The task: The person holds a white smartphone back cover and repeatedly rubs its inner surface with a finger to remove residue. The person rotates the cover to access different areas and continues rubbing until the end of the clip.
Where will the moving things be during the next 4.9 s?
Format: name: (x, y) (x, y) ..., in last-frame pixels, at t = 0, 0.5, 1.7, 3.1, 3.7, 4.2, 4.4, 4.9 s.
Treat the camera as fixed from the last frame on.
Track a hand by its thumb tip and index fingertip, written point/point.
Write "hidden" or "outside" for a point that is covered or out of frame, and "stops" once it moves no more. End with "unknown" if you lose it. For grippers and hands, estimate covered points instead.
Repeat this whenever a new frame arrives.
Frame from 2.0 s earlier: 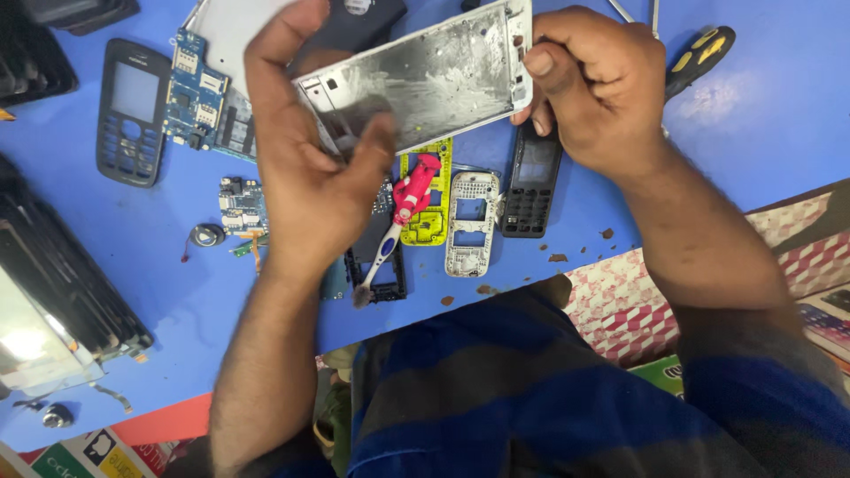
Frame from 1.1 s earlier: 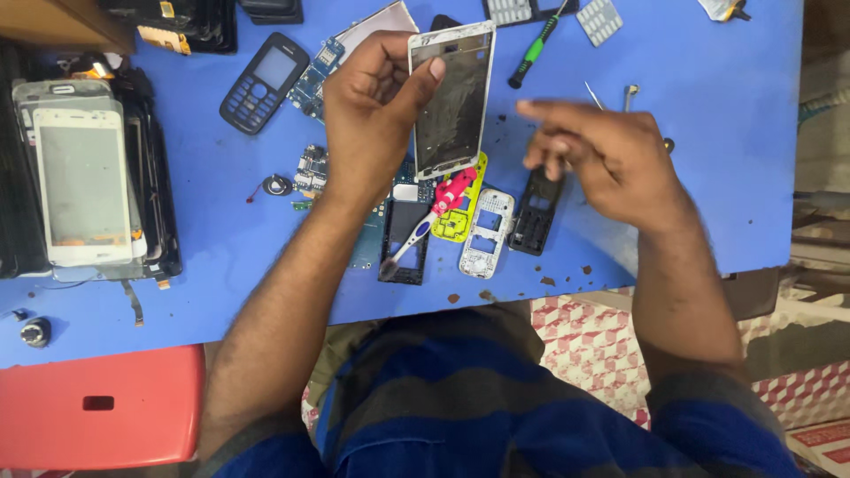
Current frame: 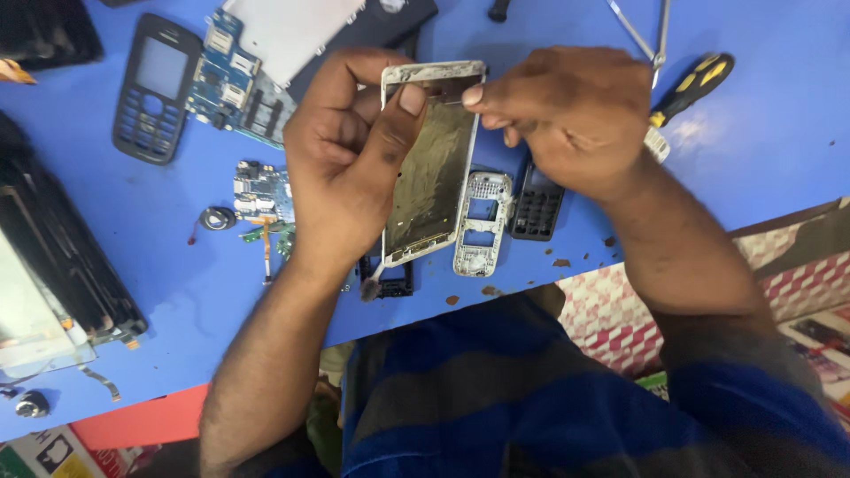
small thin metal blade: (453, 102) (448, 137) (442, 157) hidden hidden hidden hidden (441, 159)
left hand: (413, 97)/(410, 79) (402, 94)/(396, 121) (400, 92)/(392, 128) (395, 82)/(394, 114) (385, 87)/(387, 114) stops
right hand: (490, 90)/(481, 95) (506, 106)/(474, 124) (500, 121)/(469, 142) (483, 142)/(451, 162) (479, 147)/(448, 161) (494, 157)/(457, 175) (481, 149)/(458, 166) (478, 144)/(442, 159)

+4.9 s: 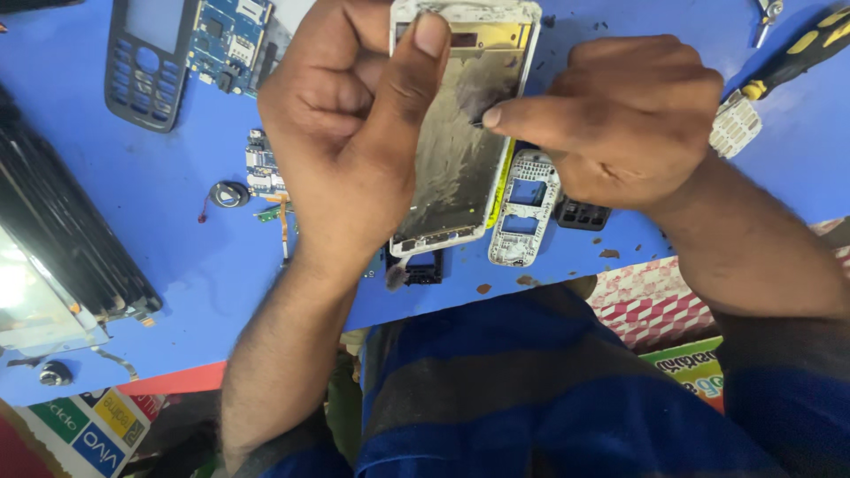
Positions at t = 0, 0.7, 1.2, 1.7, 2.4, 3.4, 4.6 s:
white smartphone cover with metallic inner surface: (454, 133) (441, 122) (438, 122) (446, 130) (441, 122) (450, 125) (443, 111)
small thin metal blade: (478, 123) (449, 153) hidden hidden hidden hidden hidden
left hand: (418, 28)/(416, 73) (413, 17)/(407, 70) (414, 20)/(405, 60) (423, 23)/(414, 79) (420, 18)/(416, 67) (429, 18)/(421, 74) (396, 10)/(381, 127)
right hand: (524, 105)/(480, 124) (498, 133)/(472, 150) (490, 131)/(458, 150) (507, 115)/(463, 129) (497, 141)/(468, 160) (474, 171)/(448, 181) (494, 149)/(460, 169)

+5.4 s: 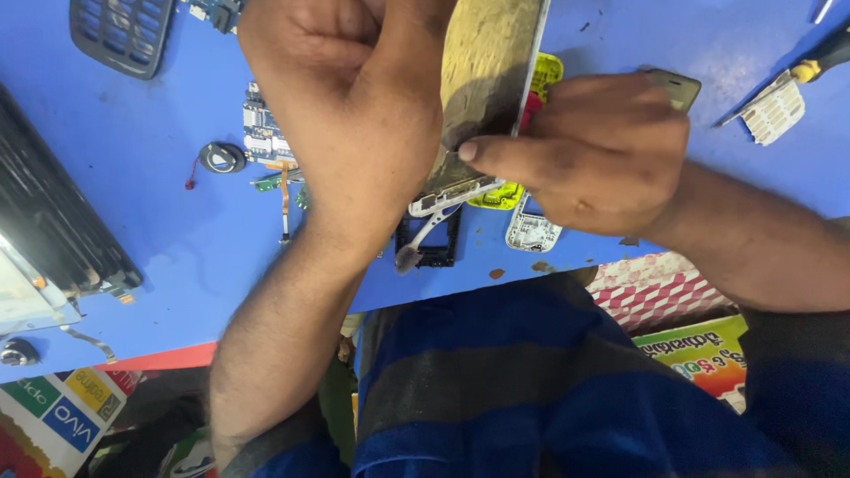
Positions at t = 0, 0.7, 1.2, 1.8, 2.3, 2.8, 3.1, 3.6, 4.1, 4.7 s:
white smartphone cover with metallic inner surface: (473, 69) (477, 69) (454, 55) (487, 46) (496, 53) (499, 48) stops
small thin metal blade: hidden hidden (507, 104) (512, 118) (495, 104) hidden hidden hidden (476, 134) hidden
left hand: outside/(415, 75) outside/(391, 68) outside/(358, 38) outside outside/(518, 2) outside outside outside outside outside
right hand: (517, 137)/(488, 153) (532, 128)/(497, 137) (551, 88)/(553, 67) (540, 102)/(562, 89) (541, 91)/(531, 95) (530, 94)/(508, 103) (527, 114)/(505, 125) (516, 126)/(499, 137) (523, 109)/(493, 124) (525, 115)/(494, 126)

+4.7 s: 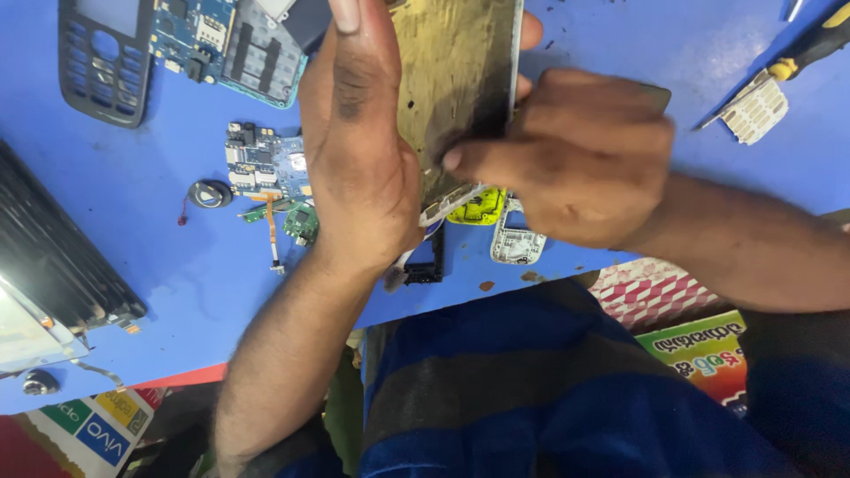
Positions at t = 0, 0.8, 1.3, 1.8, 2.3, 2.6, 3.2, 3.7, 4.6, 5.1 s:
white smartphone cover with metallic inner surface: (449, 86) (437, 82) (435, 85) (427, 77) (423, 65) (416, 57) (410, 52) (424, 57) (449, 77) (470, 83)
left hand: (322, 41)/(455, 23) (354, 98)/(393, 19) (278, 47)/(444, 25) (287, 35)/outside (263, 19)/outside (256, 17)/outside (251, 14)/outside (270, 16)/outside (344, 49)/(432, 6) (414, 125)/(434, 45)
right hand: (489, 141)/(454, 157) (492, 161)/(454, 179) (496, 160)/(455, 180) (489, 146)/(456, 167) (496, 132)/(473, 139) (497, 158)/(466, 163) (498, 155)/(464, 162) (484, 162)/(467, 169) (458, 193)/(456, 211) (442, 205)/(437, 213)

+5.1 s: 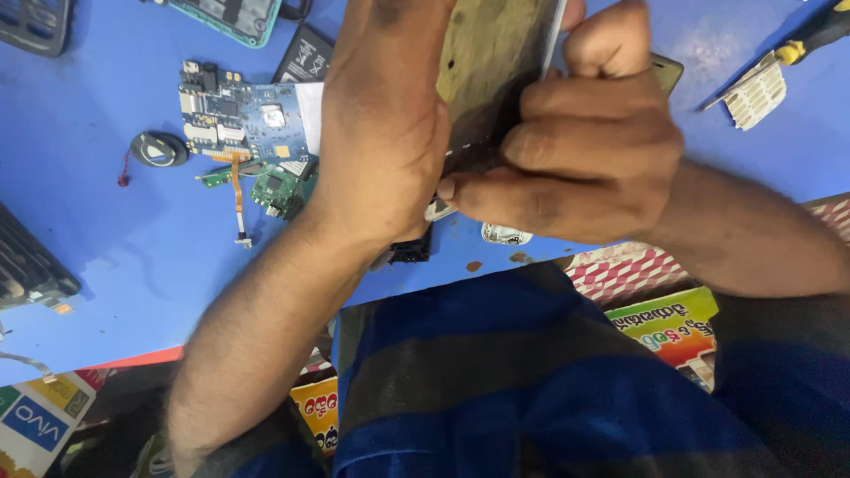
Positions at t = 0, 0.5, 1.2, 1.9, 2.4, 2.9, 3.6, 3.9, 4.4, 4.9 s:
white smartphone cover with metallic inner surface: (487, 50) (495, 53) (491, 55) (488, 52) (503, 48) (501, 40) (494, 41) (490, 52) (471, 53) (481, 64)
left hand: (416, 96)/(455, 0) (409, 109)/(463, 5) (413, 91)/outside (405, 86)/outside (412, 65)/outside outside (422, 51)/outside (418, 98)/(430, 4) (376, 96)/outside (364, 117)/outside
right hand: (454, 190)/(450, 199) (478, 173)/(464, 187) (477, 177)/(462, 190) (471, 188)/(460, 198) (466, 178)/(467, 196) (481, 189)/(471, 198) (485, 189)/(481, 193) (476, 199)/(467, 198) (493, 172)/(483, 178) (494, 166)/(487, 171)

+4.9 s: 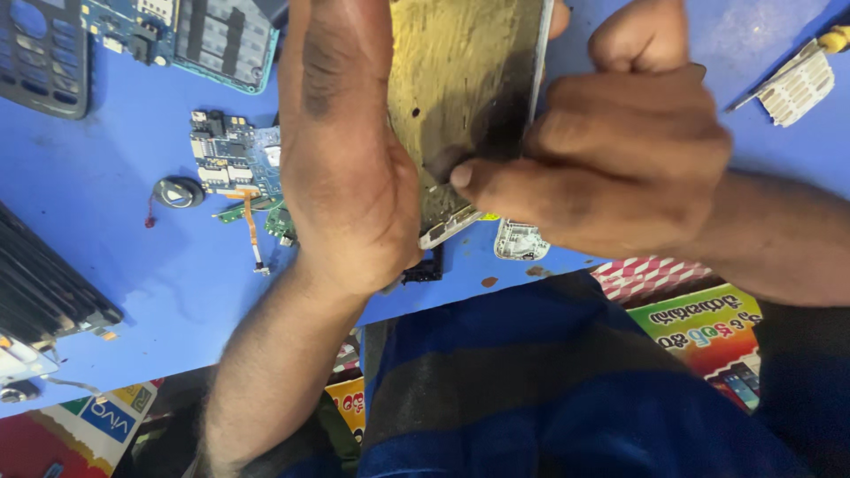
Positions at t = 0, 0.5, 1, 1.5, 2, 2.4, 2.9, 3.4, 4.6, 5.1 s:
left hand: (352, 139)/(356, 18) (358, 142)/(359, 18) (359, 143)/(359, 25) (367, 147)/(380, 23) (354, 144)/(361, 21) (357, 137)/(368, 16) (360, 133)/(370, 18) unknown
right hand: (473, 191)/(464, 198) (496, 149)/(479, 169) (498, 148)/(475, 169) (469, 174)/(458, 193) (487, 166)/(473, 177) (486, 202)/(466, 210) (466, 206)/(457, 218) (464, 197)/(456, 206) (460, 224)/(453, 230) (474, 208)/(462, 218)

